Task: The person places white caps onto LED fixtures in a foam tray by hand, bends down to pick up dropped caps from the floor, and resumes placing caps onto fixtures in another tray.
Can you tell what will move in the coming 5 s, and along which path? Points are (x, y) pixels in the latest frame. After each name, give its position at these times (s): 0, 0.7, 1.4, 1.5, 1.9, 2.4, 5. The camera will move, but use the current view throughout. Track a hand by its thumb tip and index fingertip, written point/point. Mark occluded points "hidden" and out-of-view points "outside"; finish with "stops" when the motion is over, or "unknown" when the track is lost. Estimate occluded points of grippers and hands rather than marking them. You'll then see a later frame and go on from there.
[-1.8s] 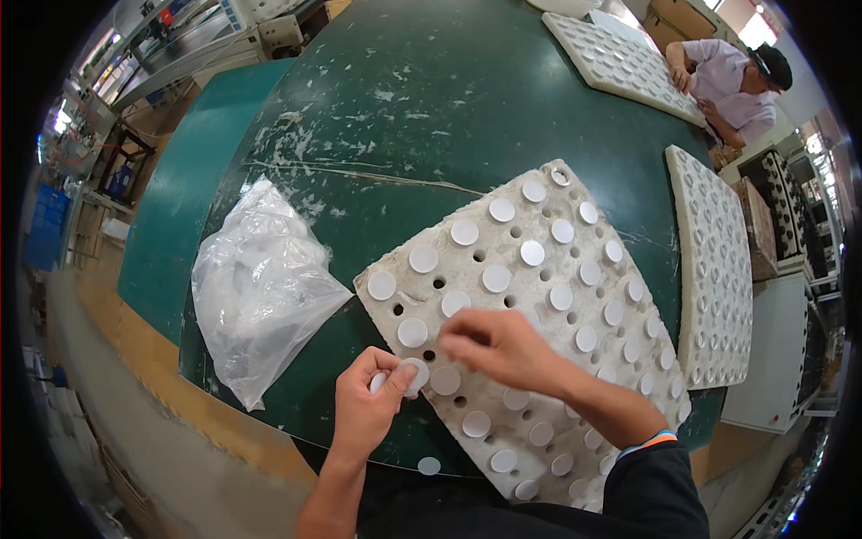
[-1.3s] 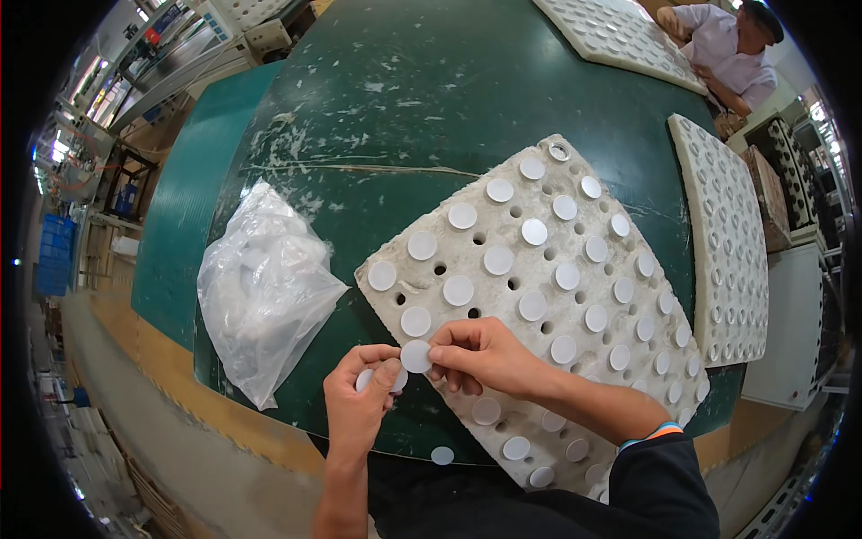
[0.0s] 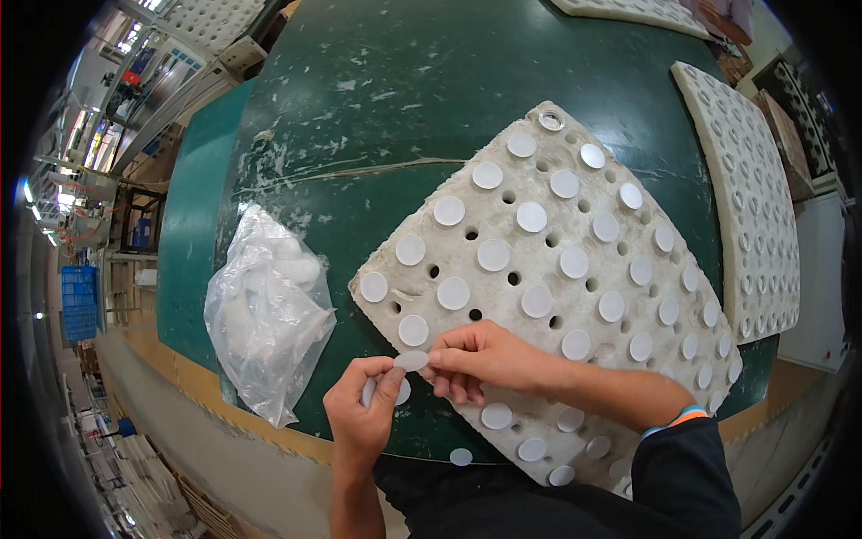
round white cap: (411, 360) (419, 358) (573, 138) (571, 138) (557, 135) (557, 136) (532, 97)
left hand: (399, 370)/(396, 366) (401, 368)/(402, 376) (364, 338)/(385, 348) (361, 337)/(381, 345) (367, 340)/(387, 351) (367, 343)/(383, 352) unknown
right hand: (433, 360)/(433, 378) (433, 350)/(433, 367) (562, 129)/(561, 114) (558, 129)/(555, 117) (554, 132)/(549, 120) (554, 132)/(549, 121) unknown

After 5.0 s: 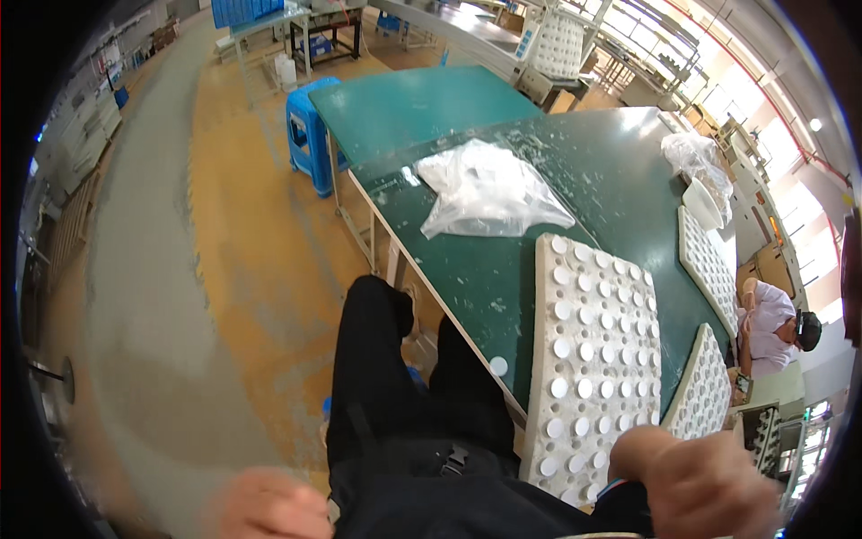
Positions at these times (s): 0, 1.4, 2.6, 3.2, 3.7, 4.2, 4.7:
stack of white caps: hidden (399, 405) (320, 360) (270, 313) (296, 315) (313, 316) (325, 317)
round white cap: (498, 365) (418, 397) hidden hidden hidden hidden hidden
left hand: outside (391, 378)/(402, 394) (325, 342)/(329, 355) (285, 297)/(281, 307) (286, 291)/(281, 299) (308, 288)/(308, 293) (331, 311)/(332, 314)
right hand: outside (432, 401)/(431, 393) (468, 342)/(470, 302) (446, 327)/(467, 288) (325, 348)/(330, 342) (392, 373)/(400, 369) (425, 379)/(434, 378)

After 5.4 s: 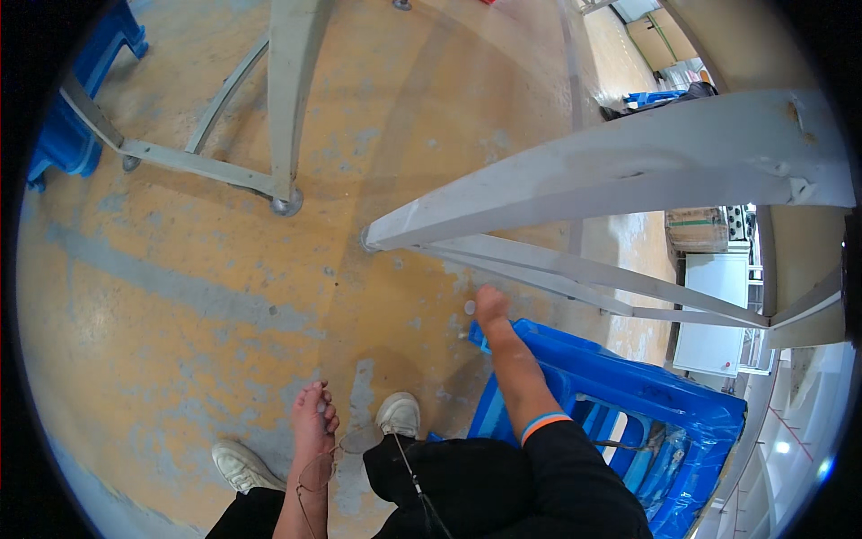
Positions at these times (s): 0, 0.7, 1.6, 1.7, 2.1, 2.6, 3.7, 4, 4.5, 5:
stack of white caps: (322, 404) (316, 406) (332, 399) (341, 394) (360, 395) (329, 401) (318, 405) (317, 406) (312, 409) (331, 409)
round white cap: hidden (478, 294) (404, 331) (370, 370) hidden hidden hidden hidden hidden hidden
left hand: (317, 384)/(323, 383) (309, 387)/(314, 387) (322, 370)/(336, 373) (330, 364)/(345, 369) (339, 362)/(353, 384) (317, 369)/(332, 385) (310, 375)/(320, 384) (310, 375)/(319, 384) (303, 378)/(313, 388) (327, 384)/(335, 388)
right hand: (480, 301)/(483, 296) (473, 296)/(484, 303) (409, 329)/(404, 323) (375, 367)/(368, 358) (463, 302)/(468, 287) (477, 304)/(483, 294) (466, 307)/(477, 297) (465, 304)/(474, 296) (486, 299)/(492, 290) (474, 308)/(491, 295)

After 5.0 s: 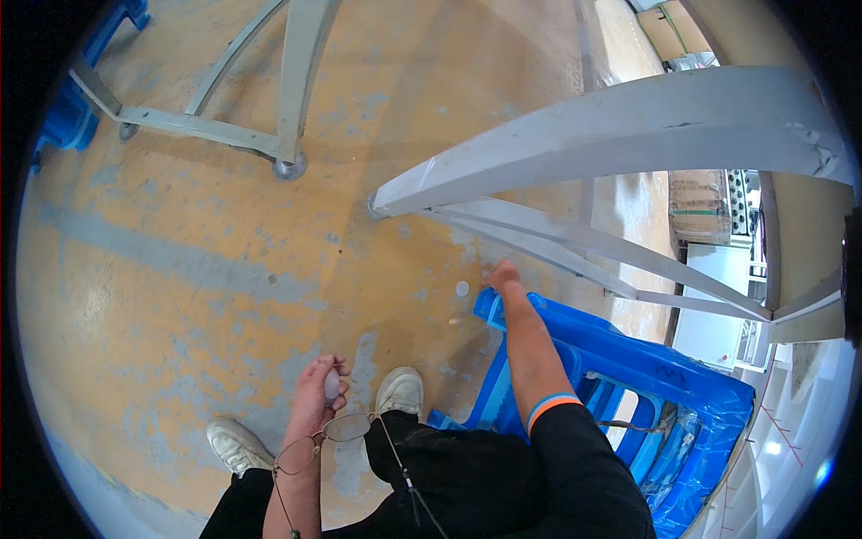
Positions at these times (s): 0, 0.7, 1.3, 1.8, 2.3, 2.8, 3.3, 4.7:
stack of white caps: (331, 384) (318, 386) (343, 375) (331, 382) (330, 358) (352, 474) hidden hidden
round white cap: (486, 278) (489, 277) (429, 310) hidden hidden hidden hidden hidden
round white cap: (462, 288) (462, 288) (462, 288) (461, 289) (358, 358) hidden hidden hidden
left hand: (327, 358)/(336, 362) (314, 360)/(321, 363) (337, 340)/(348, 353) (330, 349)/(335, 360) (317, 319)/(338, 328) (278, 311)/(306, 321) unknown
right hand: (478, 283)/(495, 270) (485, 280)/(498, 271) (408, 308)/(413, 296) (458, 283)/(467, 278) (356, 337)/(353, 330) (287, 338)/(269, 301) unknown

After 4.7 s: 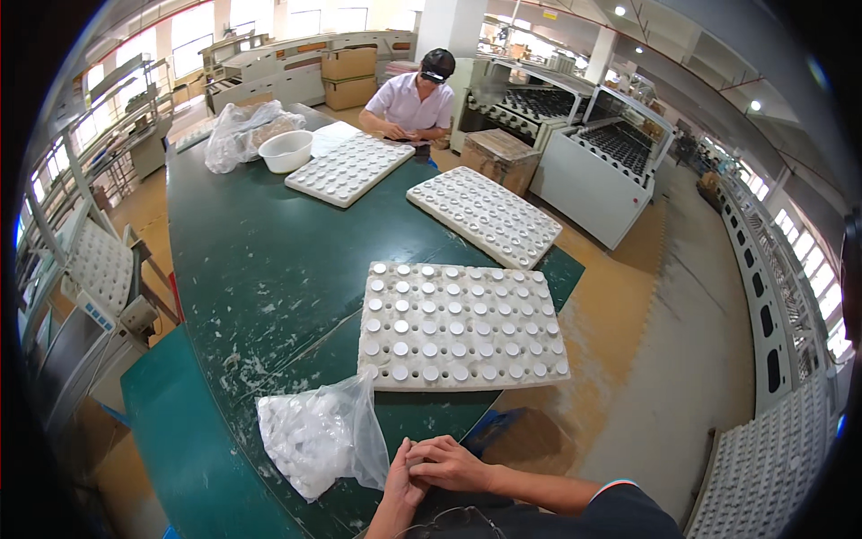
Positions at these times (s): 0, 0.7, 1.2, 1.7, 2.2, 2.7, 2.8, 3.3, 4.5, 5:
stack of white caps: hidden (430, 426) (383, 420) (483, 363) (517, 340) (508, 408) (491, 418) (301, 466) (250, 487) (254, 476)
foam tray of capped fixtures: (461, 326) (460, 330) (392, 311) (361, 294) stops
round white cap: hidden hidden (542, 282) (542, 282) (535, 282) (538, 283) (540, 284) (430, 326) hidden hidden
left hand: (399, 440)/(412, 448) (424, 406)/(416, 400) (365, 407)/(370, 401) (475, 346)/(480, 352) (514, 323)/(514, 326) (497, 395)/(497, 394) (480, 407)/(480, 406) (278, 470)/(281, 460) (243, 490)/(248, 481) (240, 473)/(246, 465)
right hand: (424, 479)/(413, 473) (569, 354)/(560, 359) (463, 377)/(450, 378) (548, 300)/(542, 297) (540, 288)/(538, 280) (542, 285)/(543, 277) (543, 287)/(544, 278) (428, 327)/(423, 326) (190, 379)/(176, 382) (136, 319)/(125, 310)

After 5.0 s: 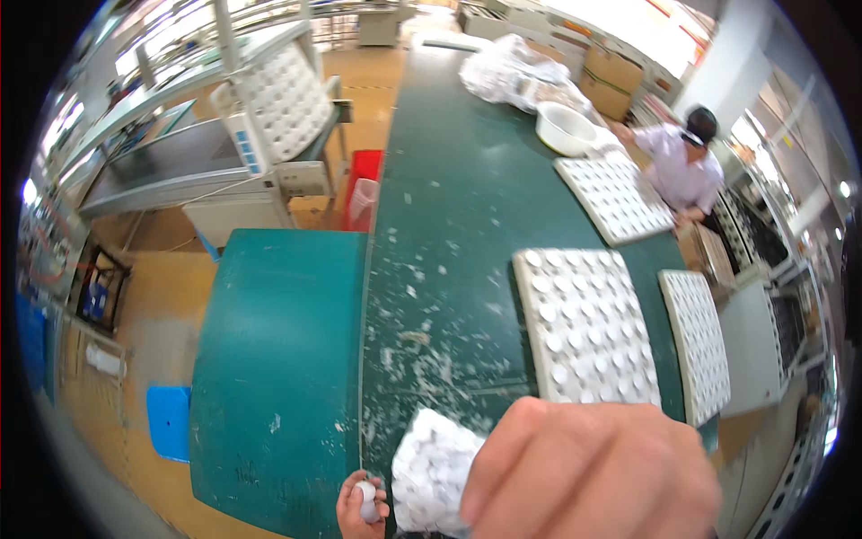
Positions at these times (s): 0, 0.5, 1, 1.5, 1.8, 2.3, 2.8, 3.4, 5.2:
stack of white caps: (366, 500) (552, 470) (644, 468) (674, 490) (675, 503) hidden hidden hidden hidden
left hand: (349, 487)/(361, 480) (546, 444)/(557, 445) (645, 447)/(657, 446) (678, 472)/(681, 477) (680, 486)/(679, 494) outside outside outside/(699, 535) outside/(754, 534)
right hand: (546, 530)/outside (691, 504)/(693, 501) (656, 476)/(659, 470) (691, 485)/(698, 481) (698, 505)/(707, 496) outside outside (685, 538)/(695, 533) unknown

